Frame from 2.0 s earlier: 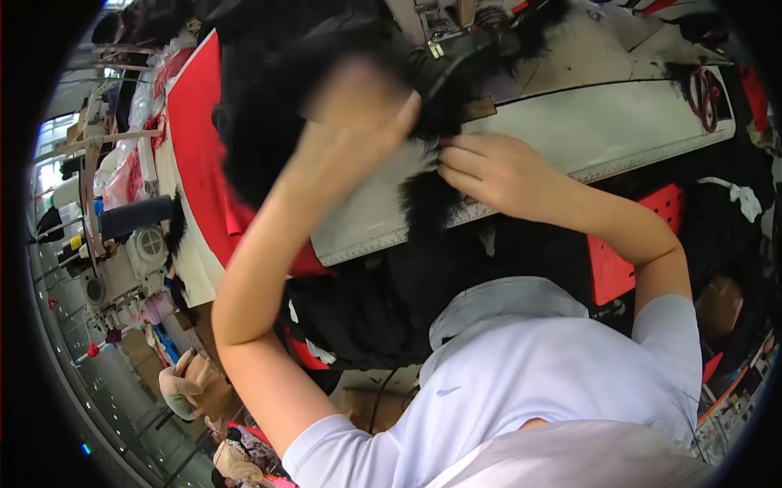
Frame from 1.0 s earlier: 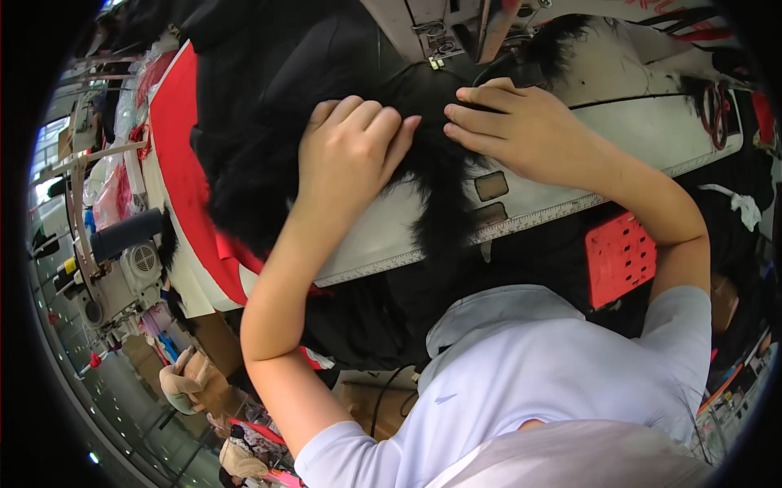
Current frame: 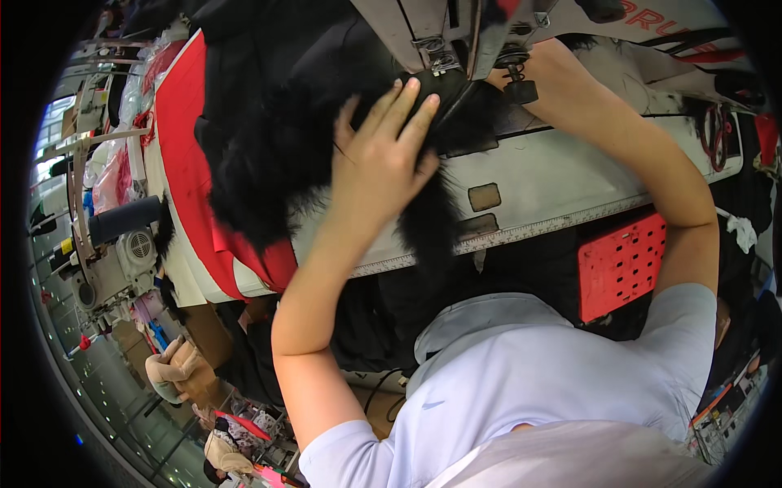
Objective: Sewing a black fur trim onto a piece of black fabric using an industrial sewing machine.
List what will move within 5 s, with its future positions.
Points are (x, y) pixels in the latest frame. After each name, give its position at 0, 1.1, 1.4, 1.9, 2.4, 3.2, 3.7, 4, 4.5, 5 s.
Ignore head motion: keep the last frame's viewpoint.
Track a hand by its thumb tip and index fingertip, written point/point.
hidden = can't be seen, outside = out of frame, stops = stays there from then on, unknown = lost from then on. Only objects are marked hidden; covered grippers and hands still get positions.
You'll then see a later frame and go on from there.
black fabric garment with fur trim: (324, 98) (317, 74) (321, 49) (333, 82) (342, 54) (392, 22) (339, 74) (323, 53) (330, 54) (330, 58)
left hand: (420, 149)/(439, 97) (409, 141)/(450, 97) (388, 118)/(441, 88) (280, 161)/(221, 121) (220, 87)/(236, 52) outside outside (421, 117)/(413, 74) (414, 122)/(425, 101) (409, 118)/(416, 111)
right hand: (508, 89)/(511, 85) (518, 99)/(511, 85) (517, 114)/(516, 106) (525, 79)/(520, 72) (507, 96)/(468, 63) (531, 110)/(514, 94) (505, 117)/(493, 104) (492, 90)/(486, 78) (496, 93)/(486, 80) (518, 89)/(512, 82)

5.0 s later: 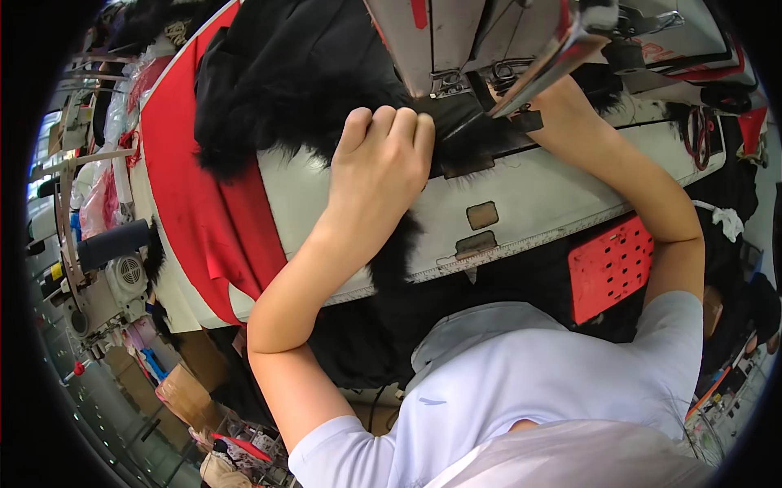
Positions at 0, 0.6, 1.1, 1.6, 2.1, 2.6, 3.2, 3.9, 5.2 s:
black fabric garment with fur trim: (324, 79) (333, 92) (335, 96) (332, 92) (325, 81) (317, 74) (305, 70) (320, 79) (318, 93)
left hand: (404, 139)/(410, 132) (400, 185)/(407, 138) (395, 223)/(400, 177) (413, 175)/(438, 126) (382, 146)/(429, 102) (382, 144)/(427, 100) (380, 137)/(391, 117) (403, 165)/(425, 127) (399, 147)/(413, 119)
right hand: (509, 107)/(504, 100) (503, 115)/(502, 110) (508, 109)/(506, 104) (501, 117)/(490, 105) (494, 125)/(484, 111) (487, 115)/(497, 106) (473, 107)/(467, 94) (512, 121)/(501, 112) (502, 125)/(491, 117)

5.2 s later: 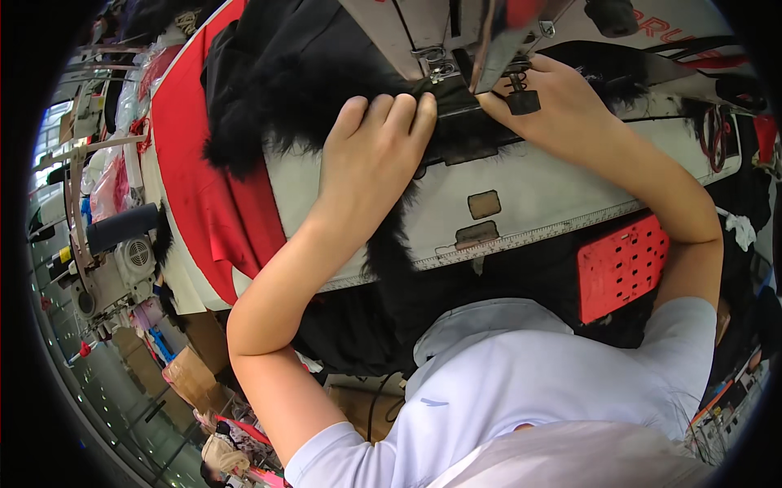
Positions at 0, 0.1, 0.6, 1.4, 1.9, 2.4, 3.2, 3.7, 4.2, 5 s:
black fabric garment with fur trim: (318, 79) (318, 77) (320, 67) (313, 71) (319, 71) (325, 84) (315, 77) (311, 71) (310, 64) (309, 42)
left hand: (400, 133)/(414, 104) (403, 139)/(414, 116) (412, 134)/(422, 120) (406, 109)/(410, 107) (390, 157)/(417, 120) (389, 194)/(387, 177) (402, 136)/(424, 104) (401, 136)/(425, 107) (405, 139)/(420, 103) (351, 98)/(370, 61)
right hand: (506, 112)/(495, 104) (514, 118)/(504, 108) (512, 104)/(521, 105) (510, 108)/(511, 104) (515, 113)/(499, 99) (503, 111)/(502, 103) (508, 108)/(494, 97) (511, 110)/(504, 101) (515, 111)/(522, 111) (514, 99)/(510, 96)

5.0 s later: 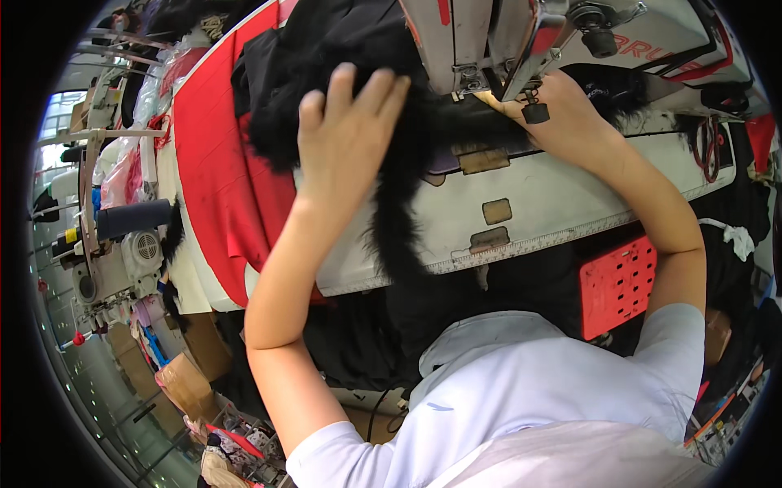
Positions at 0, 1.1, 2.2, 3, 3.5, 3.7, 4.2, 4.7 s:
black fabric garment with fur trim: (342, 55) (339, 80) (330, 78) (331, 76) (333, 75) (332, 72) (331, 61) (321, 70)
left hand: (378, 110)/(398, 77) (424, 133)/(437, 109) (417, 132)/(432, 112) (407, 136)/(435, 115) (407, 136)/(425, 119) (409, 137)/(427, 119) (395, 116)/(412, 102) (401, 113)/(411, 110)
right hand: (523, 118)/(519, 115) (539, 117)/(535, 110) (521, 130)/(525, 123) (514, 130)/(518, 124) (525, 123)/(533, 123) (522, 123)/(532, 124) (509, 114)/(522, 112) (487, 109)/(480, 92)

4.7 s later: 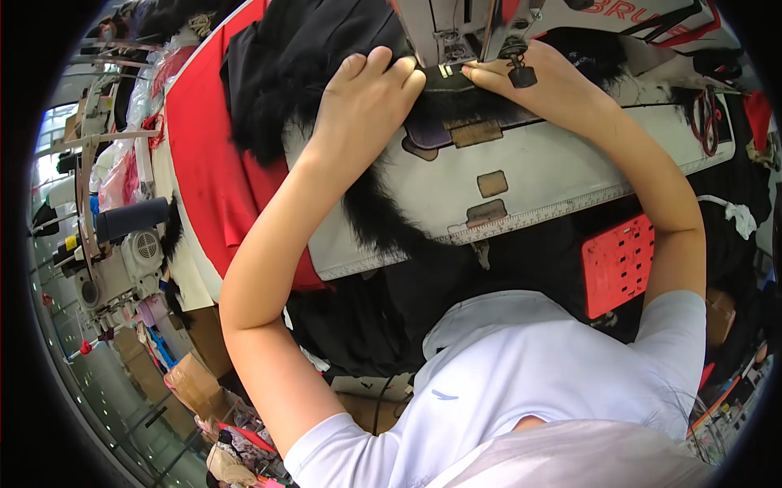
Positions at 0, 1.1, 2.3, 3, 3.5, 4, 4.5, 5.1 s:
black fabric garment with fur trim: (312, 55) (320, 65) (326, 66) (330, 55) (339, 78) (342, 72) (346, 82) (335, 91)
small thread snips: hidden hidden hidden (688, 102) (688, 102) (718, 79) (561, 123) (553, 141)
left hand: (393, 93)/(403, 89) (400, 107)/(417, 80) (442, 95)/(433, 81) (430, 92)/(423, 69) (497, 127)/(500, 116) (504, 105)/(504, 96) (500, 106)/(500, 96) (496, 124)/(497, 114)
right hand: (479, 84)/(472, 69) (509, 98)/(489, 85) (453, 64)/(452, 69) (465, 29)/(464, 31) (611, 109)/(606, 104) (716, 77)/(706, 72) (533, 137)/(527, 114) (534, 149)/(545, 128)

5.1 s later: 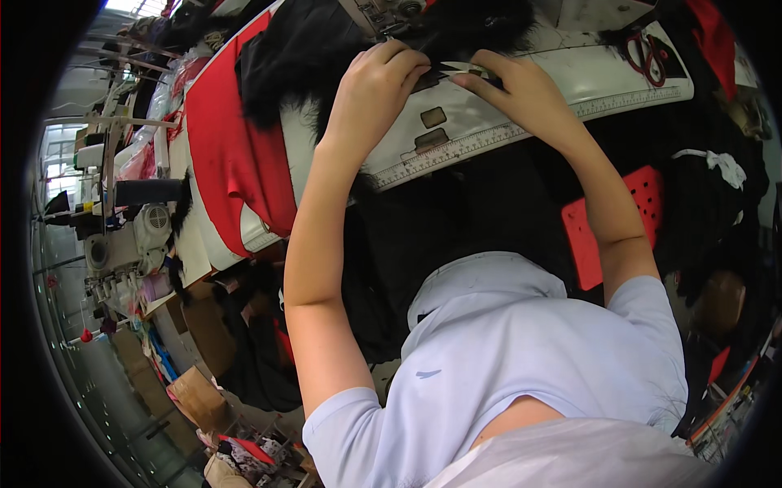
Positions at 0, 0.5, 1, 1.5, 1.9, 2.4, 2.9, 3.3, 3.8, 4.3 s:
black fabric garment with fur trim: (312, 55) (305, 46) (307, 60) (317, 66) (323, 74) (325, 76) (325, 76) (316, 60) (314, 50) (315, 47)
small thread snips: (470, 72) (618, 46) hidden hidden hidden hidden hidden hidden hidden hidden
left hand: (424, 68)/(423, 60) (363, 64)/(361, 59) (387, 52)/(378, 53) (398, 50)/(388, 60) (399, 51)/(394, 59) (400, 51)/(395, 59) (399, 51)/(394, 57) (392, 61)/(385, 55) (392, 87)/(392, 70) (395, 81)/(395, 65)
right hand: (457, 80)/(474, 73) (634, 45)/(633, 37) (549, 31)/(550, 19) (421, 57)/(421, 40) (450, 58)/(421, 49) (469, 57)/(432, 51) (443, 59)/(438, 51) (444, 35)/(443, 38) (430, 65)/(425, 54) (442, 63)/(418, 51)

